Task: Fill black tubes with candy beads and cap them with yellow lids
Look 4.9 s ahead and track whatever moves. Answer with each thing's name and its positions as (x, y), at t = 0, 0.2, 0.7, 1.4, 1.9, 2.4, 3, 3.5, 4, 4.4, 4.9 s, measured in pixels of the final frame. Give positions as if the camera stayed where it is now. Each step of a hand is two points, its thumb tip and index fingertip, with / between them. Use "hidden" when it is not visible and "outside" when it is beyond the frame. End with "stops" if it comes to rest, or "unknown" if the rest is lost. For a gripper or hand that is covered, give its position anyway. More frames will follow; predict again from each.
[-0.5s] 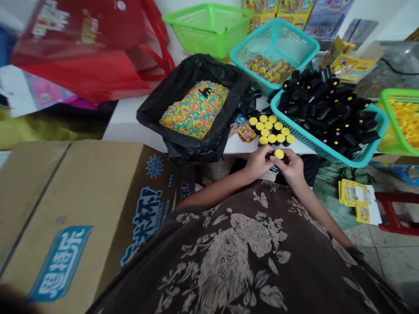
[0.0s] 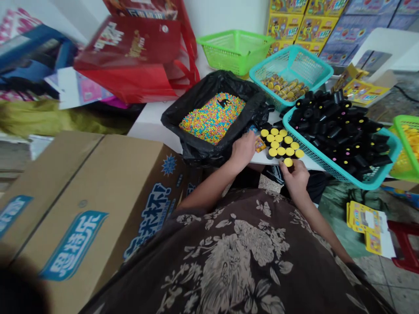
black tube with yellow lid: (288, 164) (290, 168) (293, 172) (288, 171) (289, 171) (274, 161) (259, 163) (273, 171) (284, 168) (278, 166) (272, 167)
yellow printed sticker label: (259, 145) (259, 145) (259, 145) (258, 144) (259, 142) (260, 143) (257, 142) (267, 161) (269, 166) (264, 172) (252, 181)
left hand: (256, 138)/(255, 139) (254, 131)/(256, 130) (251, 127)/(255, 127) (260, 145)/(255, 142) (255, 138)/(252, 144) (256, 139)/(253, 143) (255, 138)/(251, 145) (269, 162)/(266, 162) (272, 168)/(263, 168) (270, 171)/(261, 169) (263, 174)/(262, 172)
right hand: (280, 161)/(285, 164) (282, 165)/(287, 167) (285, 171)/(288, 172) (280, 170)/(283, 171) (282, 169)/(286, 172) (265, 163)/(269, 161) (250, 165)/(255, 161) (263, 175)/(269, 173) (277, 172)/(279, 169) (277, 169)/(278, 162) unknown

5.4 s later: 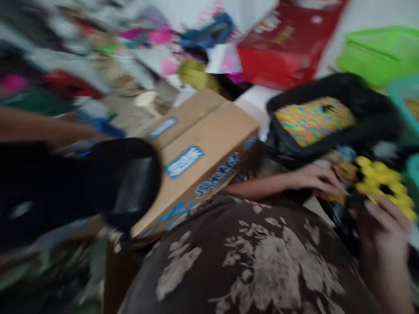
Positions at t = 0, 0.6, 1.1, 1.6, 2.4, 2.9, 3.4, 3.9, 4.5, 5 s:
black tube with yellow lid: (359, 201) (364, 196) (360, 198) (352, 199) (353, 194) (357, 197) (360, 195) (365, 196) (358, 200) (375, 216)
yellow printed sticker label: (334, 196) (339, 193) (335, 198) hidden hidden (334, 189) (336, 188) (339, 186) (349, 189) (348, 199)
left hand: (345, 198)/(338, 195) (353, 193)/(336, 188) (349, 197)/(339, 194) (342, 195)/(341, 194) (345, 188)/(341, 191) (347, 178)/(345, 193) (347, 177)/(343, 190) (349, 175)/(342, 189) (355, 189)/(352, 191) (355, 207)/(340, 198)
right hand: (366, 201)/(369, 194) (367, 195)/(366, 192) (355, 196)/(363, 194) (347, 197)/(357, 191) (353, 194)/(358, 191) (359, 197)/(364, 196) (363, 196)/(367, 196) (367, 196)/(372, 198) (348, 201)/(354, 202) (366, 219)/(368, 216)

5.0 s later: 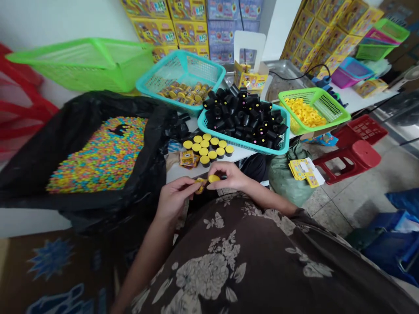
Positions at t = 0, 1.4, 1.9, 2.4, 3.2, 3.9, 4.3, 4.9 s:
black tube with yellow lid: (211, 181) (209, 180) (208, 180) (207, 180) (210, 171) stops
yellow printed sticker label: (200, 183) (206, 191) (205, 192) (204, 187) (206, 172) (209, 166) (210, 169) (212, 168)
left hand: (205, 184)/(199, 186) (210, 186)/(208, 182) (207, 183)/(206, 185) (203, 178)/(205, 181) (205, 163)/(207, 163) (208, 162)/(208, 163) (208, 163)/(210, 163) (212, 162)/(213, 167)
right hand: (206, 191)/(213, 181) (200, 181)/(209, 179) (209, 178)/(205, 176) (204, 186)/(197, 176) (209, 178)/(205, 165) (212, 175)/(206, 164) (212, 176)/(208, 164) (215, 173)/(207, 166)

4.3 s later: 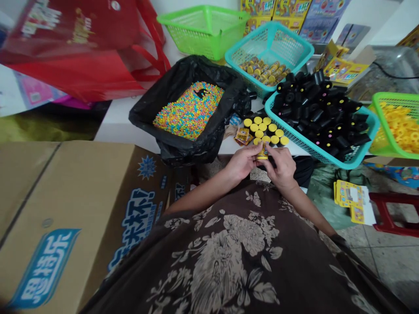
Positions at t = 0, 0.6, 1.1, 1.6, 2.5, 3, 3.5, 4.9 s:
black tube with yellow lid: (262, 154) (264, 153) (263, 133) hidden hidden hidden hidden hidden
yellow printed sticker label: (262, 151) (264, 151) (262, 136) hidden hidden hidden hidden hidden
yellow printed sticker label: (242, 135) (242, 135) (242, 135) (242, 135) (242, 135) (243, 135) (243, 136) (255, 147)
left hand: (263, 144)/(263, 146) (267, 145)/(265, 150) (279, 118)/(268, 120) (267, 56)/(265, 47) unknown
right hand: (261, 159)/(262, 146) (264, 157)/(261, 147) (274, 157)/(275, 148) (290, 174)/(287, 176) (289, 173)/(287, 175) (288, 174)/(287, 175) (290, 170)/(288, 172) (258, 143)/(263, 145)

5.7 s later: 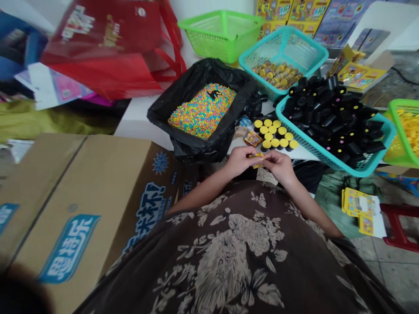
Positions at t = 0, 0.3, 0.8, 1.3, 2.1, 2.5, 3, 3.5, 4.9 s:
black tube with yellow lid: (266, 146) (266, 146) (266, 146) (266, 146) (266, 146) (264, 148) (265, 153) (264, 155) (266, 156)
yellow printed sticker label: (259, 159) (254, 141) (252, 136) (251, 138) (256, 155) (250, 157) (255, 159) (252, 159) (258, 168)
left hand: (264, 160)/(256, 161) (255, 135)/(249, 143) (250, 132)/(249, 134) (248, 131)/(245, 139) (260, 154)/(252, 157) (256, 156)/(245, 158) (261, 163)/(251, 161) (264, 168)/(256, 162) (264, 158)/(257, 162)
right hand: (256, 159)/(262, 162) (258, 155)/(259, 155) (247, 157)/(245, 150) (245, 153)/(247, 148) (264, 146)/(267, 146) (259, 149)/(263, 146) (261, 153)/(263, 147) (257, 154)/(262, 151) (260, 154)/(266, 153)

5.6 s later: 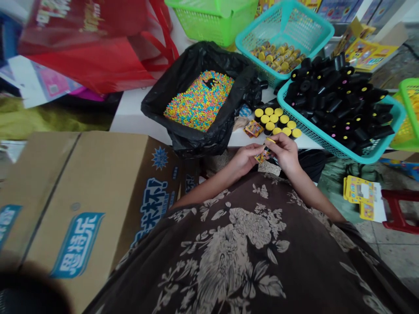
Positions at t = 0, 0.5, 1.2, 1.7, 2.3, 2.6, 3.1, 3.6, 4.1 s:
yellow printed sticker label: (261, 156) (260, 156) (260, 157) (265, 147) (265, 142) stops
left hand: (266, 148)/(263, 150) (266, 145)/(264, 144) (266, 142)/(262, 145) (267, 137)/(265, 141) (269, 137)/(268, 137) (266, 130)/(272, 133) (267, 134)/(268, 138) (270, 137)/(268, 144) (269, 136)/(267, 140)
right hand: (263, 141)/(268, 143) (266, 144)/(265, 147) (261, 154)/(262, 147) (266, 150)/(268, 140) stops

